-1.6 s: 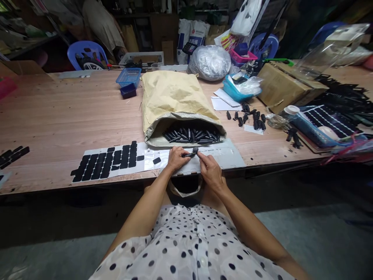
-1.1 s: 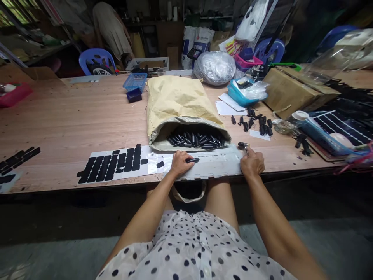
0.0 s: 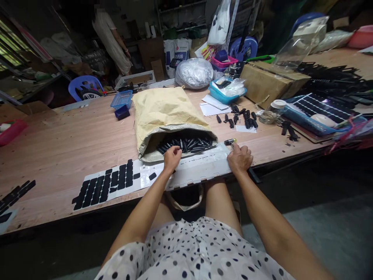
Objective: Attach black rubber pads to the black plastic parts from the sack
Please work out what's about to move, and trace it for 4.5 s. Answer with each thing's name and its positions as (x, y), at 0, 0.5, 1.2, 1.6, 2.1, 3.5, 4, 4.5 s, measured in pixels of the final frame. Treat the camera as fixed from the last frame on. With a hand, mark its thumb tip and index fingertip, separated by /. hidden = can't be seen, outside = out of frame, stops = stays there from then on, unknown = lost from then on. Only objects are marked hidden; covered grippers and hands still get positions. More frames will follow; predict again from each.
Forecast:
long black plastic part: hidden hidden hidden (178, 153) (179, 157) (183, 165) stops
left hand: (180, 152)/(181, 151) (178, 144)/(176, 142) (179, 146)/(176, 146) (182, 149)/(179, 146) (182, 154)/(177, 154) (183, 167)/(184, 164) (184, 163)/(186, 165) (185, 160)/(186, 166)

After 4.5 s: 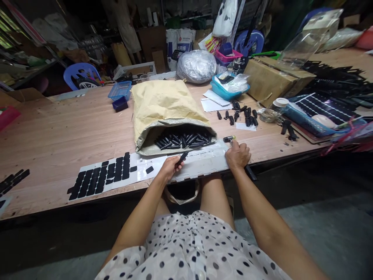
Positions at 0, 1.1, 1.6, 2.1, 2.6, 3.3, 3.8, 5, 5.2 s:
small hammer with black handle: (232, 145) (237, 145) (236, 145) (235, 145) (233, 144) (194, 156) (195, 151) (199, 154) (201, 154)
long black plastic part: (181, 159) (184, 160) (189, 159) (187, 159) stops
left hand: (183, 155)/(183, 161) (182, 158)/(182, 161) (190, 160)/(189, 162) (187, 159)/(189, 160) (182, 157)/(184, 157) (184, 158)/(186, 157) (185, 158)/(187, 158) (182, 156)/(185, 160) (182, 156)/(185, 160)

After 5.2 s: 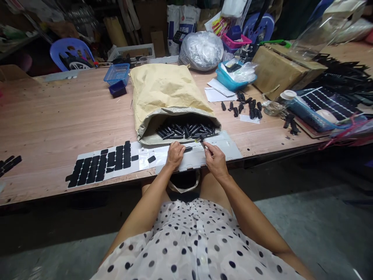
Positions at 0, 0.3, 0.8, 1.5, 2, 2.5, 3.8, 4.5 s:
small hammer with black handle: (203, 145) (203, 147) (205, 147) (198, 145) (199, 145) (214, 146) (214, 151) (215, 152)
left hand: (183, 147)/(186, 151) (184, 146)/(186, 150) (188, 150)/(187, 146) (186, 151)/(188, 148) (188, 151)/(189, 149) (187, 152)/(189, 149) (183, 143)/(187, 146) (189, 154)/(188, 147)
right hand: (205, 149)/(200, 142) (205, 151)/(199, 144) (208, 151)/(201, 145) (200, 151)/(194, 144) (201, 152)/(194, 144) (216, 150)/(211, 144) (215, 155)/(212, 149) (215, 156)/(212, 151)

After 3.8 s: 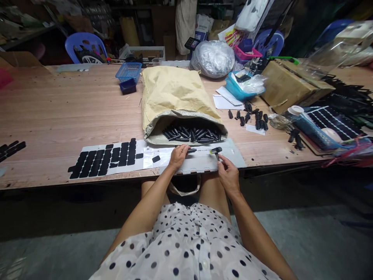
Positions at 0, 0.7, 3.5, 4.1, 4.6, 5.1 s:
small hammer with black handle: (218, 157) (218, 158) (245, 148) stops
long black plastic part: (190, 151) (191, 154) (192, 163) (186, 190) hidden hidden
left hand: (187, 146)/(191, 149) (192, 158)/(192, 150) (194, 164)/(192, 161) (185, 192)/(186, 190) (179, 153)/(181, 153) (170, 140)/(171, 139)
right hand: (218, 161)/(216, 155) (218, 162)/(215, 156) (245, 150)/(242, 145) (243, 152)/(242, 145) stops

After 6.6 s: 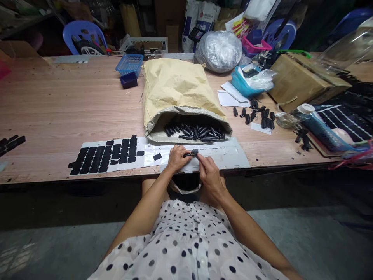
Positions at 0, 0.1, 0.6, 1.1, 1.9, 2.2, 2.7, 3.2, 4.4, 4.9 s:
small hammer with black handle: (198, 157) (202, 154) (229, 147) (243, 145) (241, 145) (241, 144) (242, 145) (242, 145) (201, 153) (200, 152)
left hand: (190, 156)/(192, 153) (190, 156)/(192, 153) (190, 156)/(191, 153) (189, 156)/(190, 154) (180, 183)/(180, 176) (192, 198)/(192, 191) (190, 188)/(191, 191) (166, 133)/(163, 134) (190, 154)/(190, 152) (191, 154)/(191, 152)
right hand: (200, 162)/(194, 153) (203, 161)/(197, 151) (230, 151)/(226, 142) (243, 148)/(241, 143) (241, 147)/(239, 142) (241, 148)/(239, 141) (241, 148)/(240, 142) (240, 148)/(239, 142) (201, 156)/(197, 148) (200, 156)/(194, 148)

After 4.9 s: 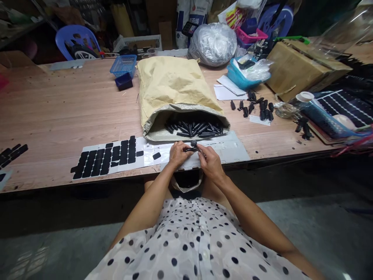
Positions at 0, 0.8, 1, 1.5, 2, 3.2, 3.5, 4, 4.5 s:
small hammer with black handle: (199, 149) (245, 137) (244, 137) (242, 136) (241, 136) (241, 136) (243, 138) (201, 149) (196, 150)
long black plastic part: (189, 149) (192, 151) (191, 150) (197, 175) hidden hidden hidden hidden hidden
left hand: (191, 152)/(191, 150) (190, 152)/(190, 150) (190, 152)/(190, 150) (194, 174)/(194, 171) (186, 177)/(189, 177) (184, 151)/(185, 148) (186, 153)/(188, 150) stops
right hand: (199, 153)/(193, 145) (246, 140)/(243, 134) (242, 141)/(242, 135) (241, 139)/(240, 134) (240, 139)/(240, 134) (240, 140)/(240, 134) (243, 140)/(240, 134) (200, 152)/(196, 146) (197, 153)/(190, 147)

